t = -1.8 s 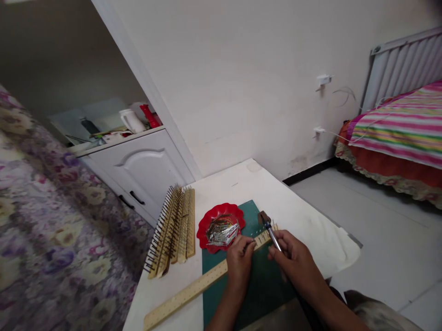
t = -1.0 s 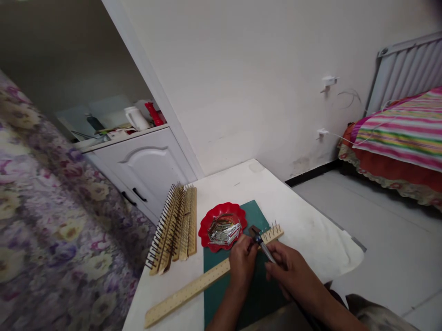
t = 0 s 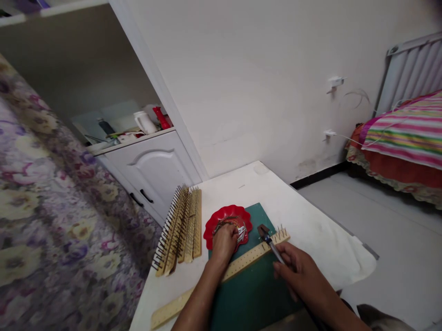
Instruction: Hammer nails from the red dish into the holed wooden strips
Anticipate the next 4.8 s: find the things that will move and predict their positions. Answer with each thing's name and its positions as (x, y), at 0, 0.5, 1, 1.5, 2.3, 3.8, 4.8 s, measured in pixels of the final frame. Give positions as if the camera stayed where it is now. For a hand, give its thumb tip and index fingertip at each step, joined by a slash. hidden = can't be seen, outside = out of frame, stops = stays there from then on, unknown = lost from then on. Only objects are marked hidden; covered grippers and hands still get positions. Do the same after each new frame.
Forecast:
small metal hammer: (276, 251) (275, 253) (275, 251) (281, 247) (284, 246) (270, 260) (286, 245)
metal nail: hidden hidden (247, 240) (268, 262) (251, 249) (256, 246) hidden
left hand: (235, 235)/(237, 236) (235, 234)/(237, 234) (249, 241)/(249, 244) (267, 264)/(269, 266) (250, 248)/(250, 248) (255, 246)/(259, 248) (252, 262)/(259, 255)
right hand: (273, 263)/(269, 259) (272, 263)/(269, 259) (272, 260)/(269, 254) (274, 257)/(273, 246) (278, 252)/(276, 245) (268, 269)/(265, 265) (281, 252)/(279, 246)

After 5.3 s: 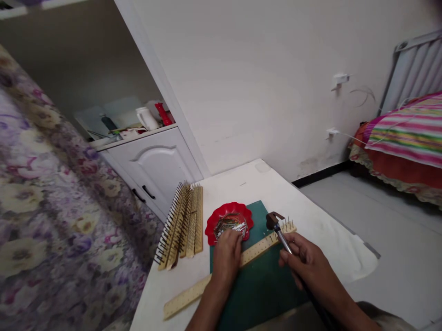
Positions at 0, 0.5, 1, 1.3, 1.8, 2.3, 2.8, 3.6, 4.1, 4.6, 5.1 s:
small metal hammer: (284, 242) (283, 243) (284, 244) (289, 243) (292, 243) (286, 248) (281, 254) (281, 255) (282, 250) stops
metal nail: hidden hidden (239, 228) (256, 238) (264, 239) (267, 239) (267, 241) (266, 243) hidden hidden hidden
left hand: (240, 238)/(245, 237) (235, 230)/(237, 231) (240, 226)/(241, 228) (258, 235)/(256, 235) (266, 239)/(266, 240) (268, 241)/(270, 241) (266, 243)/(270, 243) (266, 243)/(270, 245) (239, 229)/(242, 228) (237, 226)/(238, 227) (237, 228)/(238, 230)
right hand: (279, 249)/(278, 243) (278, 249)/(276, 245) (279, 249)/(276, 242) (285, 248)/(282, 243) (287, 249)/(284, 242) (284, 258)/(278, 250) (279, 263)/(274, 257) (278, 264)/(273, 257) (278, 260)/(274, 255) stops

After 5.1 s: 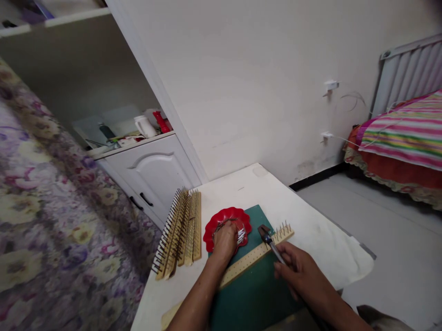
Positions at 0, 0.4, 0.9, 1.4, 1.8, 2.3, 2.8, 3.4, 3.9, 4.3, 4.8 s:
small metal hammer: (277, 252) (276, 250) (279, 246) (282, 245) (283, 246) (276, 253) (269, 258) (271, 254) stops
metal nail: hidden (253, 249) (269, 264) (258, 249) (259, 245) (259, 244) (257, 248) (259, 247) hidden hidden hidden
left hand: (236, 234)/(237, 235) (253, 252)/(255, 255) (267, 265)/(265, 266) (256, 251)/(257, 251) (257, 245)/(260, 248) (258, 244)/(260, 248) (254, 248)/(260, 247) (259, 249)/(261, 249) (231, 238)/(234, 236) (234, 237)/(236, 238) (249, 248)/(253, 251)
right hand: (275, 263)/(271, 260) (272, 260)/(269, 250) (274, 259)/(273, 247) (276, 252)/(275, 246) (277, 253)/(275, 246) (273, 262)/(269, 255) (269, 268)/(262, 261) (268, 263)/(264, 255) (269, 262)/(267, 257) (270, 261)/(266, 255) (270, 263)/(266, 253)

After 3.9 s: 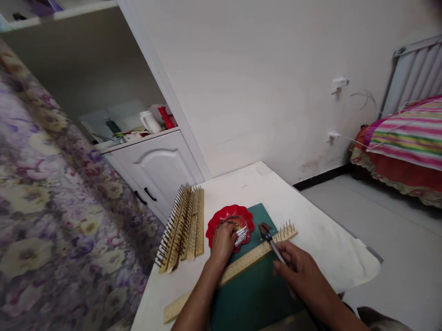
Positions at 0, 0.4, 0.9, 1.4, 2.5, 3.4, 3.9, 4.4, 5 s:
small metal hammer: (277, 251) (277, 250) (277, 251) (282, 248) (286, 245) (278, 257) (276, 259) (287, 247) (284, 249)
metal nail: hidden hidden (256, 245) (270, 263) (263, 246) (264, 247) (263, 248) hidden hidden
left hand: (233, 234)/(237, 233) (236, 233)/(238, 234) (252, 246)/(256, 249) (272, 265)/(270, 268) (263, 248)/(266, 252) (263, 249)/(266, 253) (261, 249)/(265, 252) (256, 256)/(260, 259) (237, 234)/(240, 234)
right hand: (273, 260)/(270, 255) (274, 259)/(270, 253) (273, 261)/(269, 251) (276, 258)/(276, 248) (281, 251)/(279, 244) (277, 268)/(270, 259) (276, 271)/(268, 262) (281, 254)/(280, 249) (279, 255)/(277, 252)

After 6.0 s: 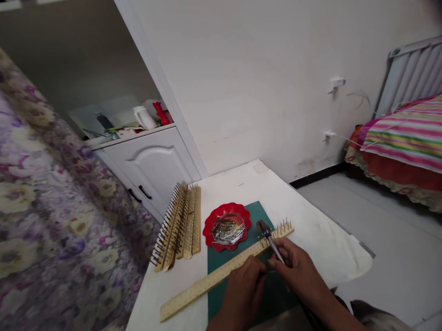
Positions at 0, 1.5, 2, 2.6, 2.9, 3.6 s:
small metal hammer: (275, 248) (282, 244) (282, 244) (267, 254) (266, 255) (284, 241)
metal nail: (267, 267) (253, 244) (255, 242) (254, 245) (254, 246) hidden
left hand: (265, 277)/(269, 282) (252, 243)/(256, 247) (254, 243)/(258, 246) (253, 244)/(256, 249) (251, 244)/(256, 248) (244, 268)/(246, 257)
right hand: (270, 261)/(269, 249) (276, 250)/(275, 245) (276, 252)/(275, 246) (265, 263)/(261, 257) (264, 265)/(261, 260) (278, 246)/(276, 241)

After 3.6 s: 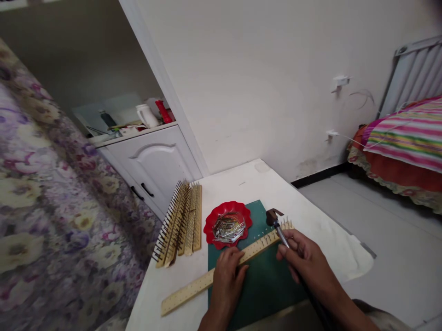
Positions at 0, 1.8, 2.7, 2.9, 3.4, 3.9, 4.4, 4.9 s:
small metal hammer: (284, 239) (281, 240) (285, 247) (284, 247) (289, 243) (291, 243) (287, 250) (283, 255)
long holed wooden strip: (231, 263) (241, 262) stops
metal nail: hidden hidden (277, 259) (279, 264) (262, 246) (265, 243) stops
left hand: (244, 265)/(246, 255) (239, 225)/(240, 228) (275, 267)/(277, 270) (275, 273)/(280, 273) (265, 248)/(267, 251) (267, 243)/(268, 245) (266, 243)/(269, 246) (265, 244)/(267, 251)
right hand: (278, 244)/(276, 240) (276, 246)/(274, 240) (278, 255)/(277, 244) (278, 257)/(277, 246) (285, 247)/(282, 240) (288, 250)/(284, 241) (286, 257)/(280, 252) (280, 263)/(275, 258)

